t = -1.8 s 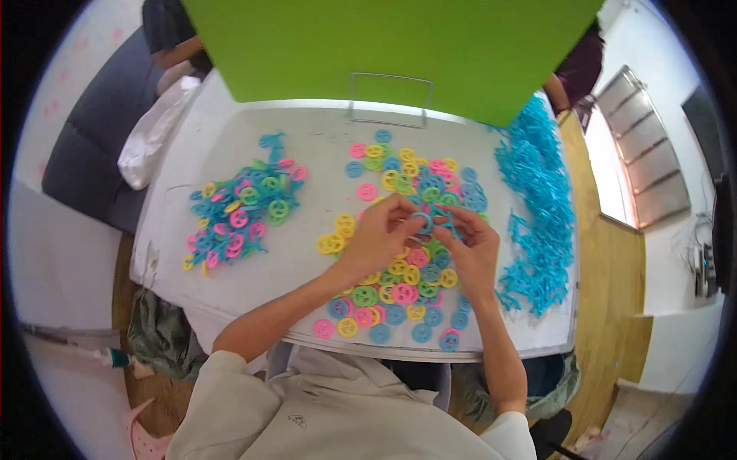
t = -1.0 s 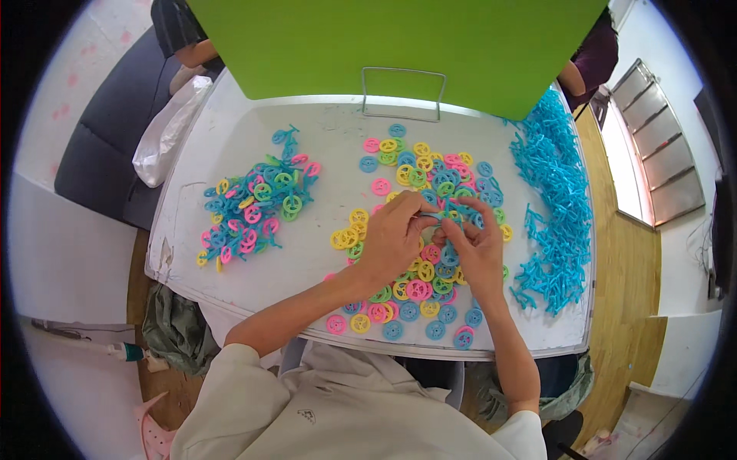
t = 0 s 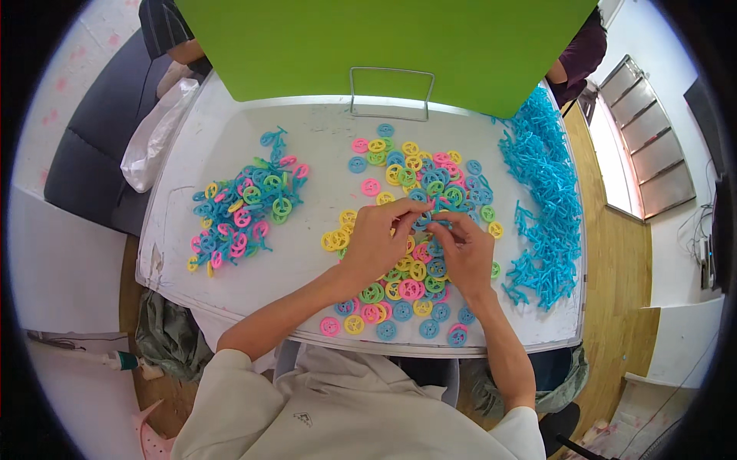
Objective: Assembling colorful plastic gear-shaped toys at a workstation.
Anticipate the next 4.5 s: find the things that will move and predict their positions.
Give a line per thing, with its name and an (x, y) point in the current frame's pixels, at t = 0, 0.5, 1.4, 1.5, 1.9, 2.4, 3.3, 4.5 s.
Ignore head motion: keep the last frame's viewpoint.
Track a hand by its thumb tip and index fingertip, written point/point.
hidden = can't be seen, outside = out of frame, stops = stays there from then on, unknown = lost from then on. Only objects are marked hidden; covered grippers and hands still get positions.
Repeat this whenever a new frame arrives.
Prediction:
toy bicycle with blue wheels: (426, 216) (427, 217) (364, 174) (362, 164) (309, 180) (255, 198) stops
blue plastic bicycle frame: hidden hidden hidden hidden hidden (505, 216) (447, 210) (447, 211)
pink plastic wheel: (371, 186) (371, 186) (371, 186) (371, 186) (371, 186) (368, 183) (423, 213) (428, 216)
left hand: (412, 217)/(423, 208) (416, 214)/(427, 207) (353, 152)/(370, 150) (341, 143)/(356, 142) (273, 152)/(273, 146) (369, 185)/(365, 176) (427, 211)/(427, 208) (420, 213)/(428, 202)
right hand: (433, 226)/(436, 217) (432, 222)/(433, 217) (514, 203)/(524, 186) (518, 213)/(530, 198) (521, 206)/(525, 202) (500, 222)/(506, 208) (454, 216)/(450, 208) (440, 226)/(444, 214)

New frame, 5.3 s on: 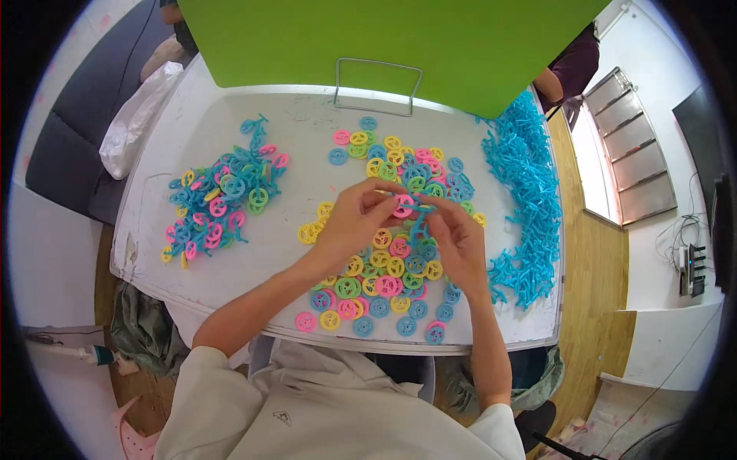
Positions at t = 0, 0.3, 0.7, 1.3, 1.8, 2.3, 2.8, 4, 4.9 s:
blue plastic bicycle frame: (420, 216) (410, 236) (439, 196) (432, 204) (434, 209) (436, 209) (455, 209) (421, 215) (443, 204)
pink plastic wheel: (402, 206) (427, 206) (463, 207) (470, 211) (463, 212) hidden hidden (464, 217) (449, 221)
pink plastic wheel: hidden hidden (399, 243) (408, 219) (410, 227) (410, 223) (417, 242) (390, 197) (400, 207)
left hand: (400, 201)/(405, 190) (401, 221)/(403, 213) (403, 243)/(401, 229) (410, 217)/(408, 210) (412, 226)/(412, 222) (405, 214)/(413, 212) (422, 244)/(420, 238) (386, 192)/(394, 188) (402, 204)/(402, 200)
right hand: (424, 224)/(423, 212) (430, 225)/(428, 208) (457, 203)/(456, 188) (456, 204)/(454, 197) (449, 207)/(447, 200) (449, 211)/(444, 202) (466, 206)/(460, 193) (445, 208)/(445, 200) (448, 208)/(448, 200)

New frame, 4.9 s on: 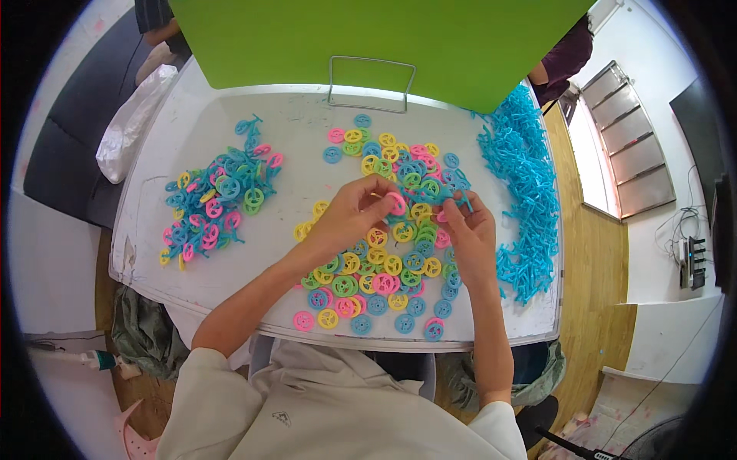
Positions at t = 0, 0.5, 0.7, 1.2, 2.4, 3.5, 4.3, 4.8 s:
blue plastic bicycle frame: (438, 199) (430, 211) (422, 223) (425, 226) (420, 211) (260, 175) stops
pink plastic wheel: (444, 216) (453, 228) (445, 232) (449, 231) (437, 233) (254, 195) stops
pink plastic wheel: (395, 204) (398, 206) (395, 212) (394, 218) (395, 213) (261, 157) stops
left hand: (397, 200)/(396, 196) (399, 204)/(399, 203) (396, 207)/(397, 208) (390, 212)/(392, 211) (390, 205)/(400, 199) (354, 198)/(361, 185) (380, 238)/(380, 228) (392, 206)/(386, 204)
right hand: (443, 204)/(443, 196) (428, 222)/(429, 210) (424, 229)/(420, 216) (429, 233)/(423, 221) (414, 217)/(419, 215) (481, 199)/(485, 189) (430, 211)/(431, 201) (422, 220)/(422, 208)

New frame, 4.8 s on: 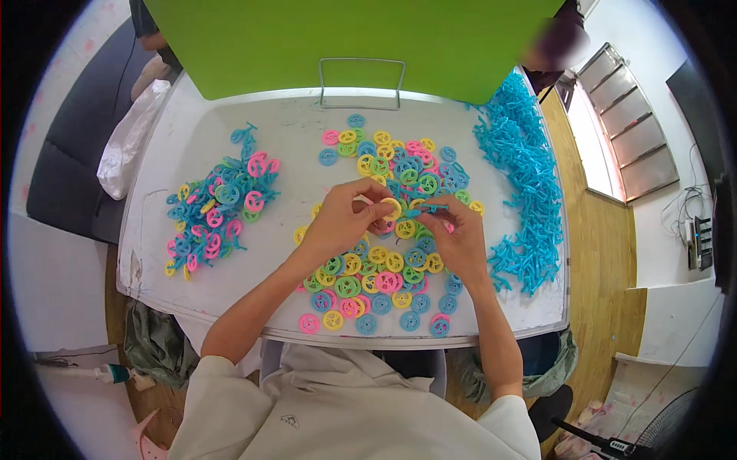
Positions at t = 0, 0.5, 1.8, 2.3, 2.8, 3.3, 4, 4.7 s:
blue plastic bicycle frame: (424, 210) (416, 216) (412, 210) (425, 197) (455, 191) (426, 205) (418, 206) (418, 209)
yellow plastic wheel: hidden hidden hidden hidden (405, 227) (401, 211) (390, 211) (398, 210)
left hand: (391, 205)/(385, 203) (386, 212)/(386, 209) (386, 207)/(397, 201) (394, 213)/(398, 197) (401, 236)/(403, 216) (401, 211)/(400, 206) (382, 213)/(386, 206) (390, 208)/(401, 196)
right hand: (423, 216)/(422, 204) (415, 221)/(414, 212) (414, 211)/(419, 204) (427, 202)/(424, 187) (446, 195)/(442, 181) (417, 213)/(418, 203) (407, 215)/(412, 199) (412, 217)/(414, 205)

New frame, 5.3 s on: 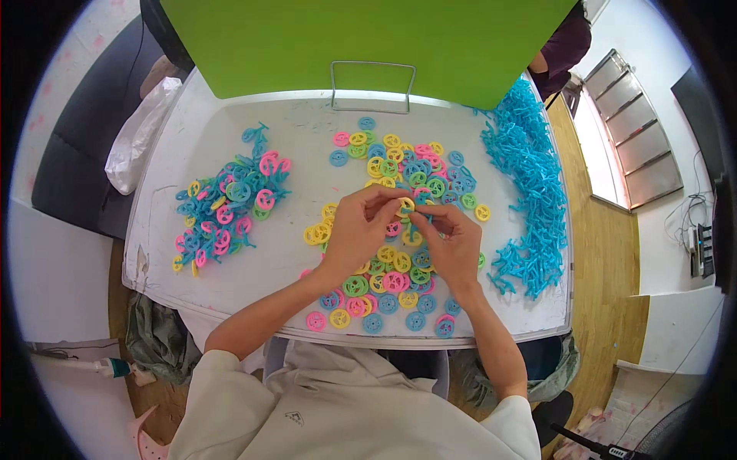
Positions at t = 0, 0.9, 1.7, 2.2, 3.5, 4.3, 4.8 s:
yellow plastic wheel: (404, 207) (237, 176) stops
blue plastic bicycle frame: hidden (432, 203) (428, 203) (443, 203) (434, 214) (423, 226) (431, 209)
green plastic wheel: hidden hidden (405, 207) (429, 187) hidden hidden hidden
left hand: (397, 202)/(405, 192) (350, 202)/(348, 186) (402, 215)/(405, 200) (408, 236)/(417, 219) (404, 207)/(404, 202) (388, 209)/(390, 208) (395, 211)/(406, 207)
right hand: (417, 218)/(420, 208) (428, 210)/(430, 194) (422, 218)/(427, 190) (448, 203)/(445, 184) (434, 220)/(436, 207) (427, 229)/(422, 218) (428, 216)/(430, 210)

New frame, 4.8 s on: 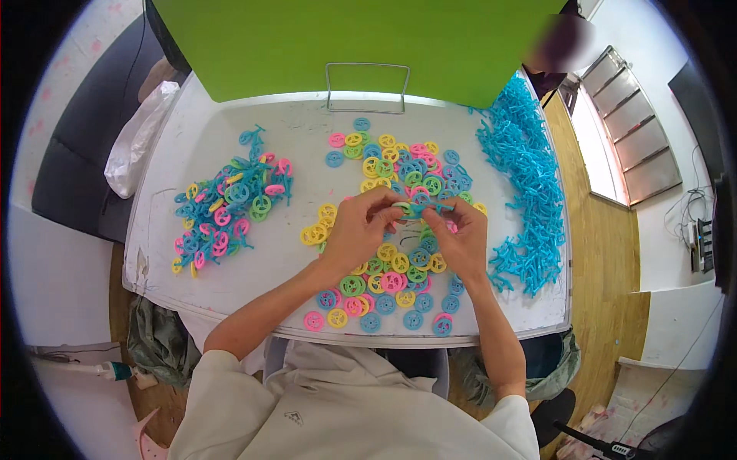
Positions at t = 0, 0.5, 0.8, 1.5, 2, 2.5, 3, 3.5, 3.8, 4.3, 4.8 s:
blue plastic bicycle frame: (426, 208) (422, 206) (424, 206) (442, 212) (402, 217) (250, 137) (212, 162) stops
green plastic wheel: hidden (427, 234) (430, 230) (453, 235) (412, 230) hidden hidden hidden hidden hidden hidden
green plastic wheel: (402, 208) (405, 209) (409, 208) (421, 220) (392, 231) (235, 142) (221, 153) stops
blue plastic bicycle frame: hidden hidden hidden hidden hidden hidden (522, 199) (489, 187) (488, 178) (431, 205) (422, 213)
pink plastic wheel: hidden hidden hidden hidden hidden hidden hidden (357, 179) (397, 205) (399, 209) (397, 211)
left hand: (391, 211)/(401, 207) (393, 209)/(410, 194) (398, 210)/(412, 194) (411, 228)/(427, 202) (387, 208)/(396, 195) (226, 132)/(228, 106) (356, 211)/(356, 203) (364, 188)/(357, 179) (400, 203)/(397, 200) (402, 202)/(403, 203) (397, 211)/(395, 209)
right hand: (423, 215)/(425, 209) (426, 208)/(418, 212) (426, 208)/(423, 213) (443, 196)/(417, 195) (418, 218)/(407, 201) (518, 216)/(526, 209) (516, 200)/(522, 196) (516, 179)/(509, 180) (491, 184)/(496, 178) (427, 217)/(442, 199) (414, 223)/(419, 206)

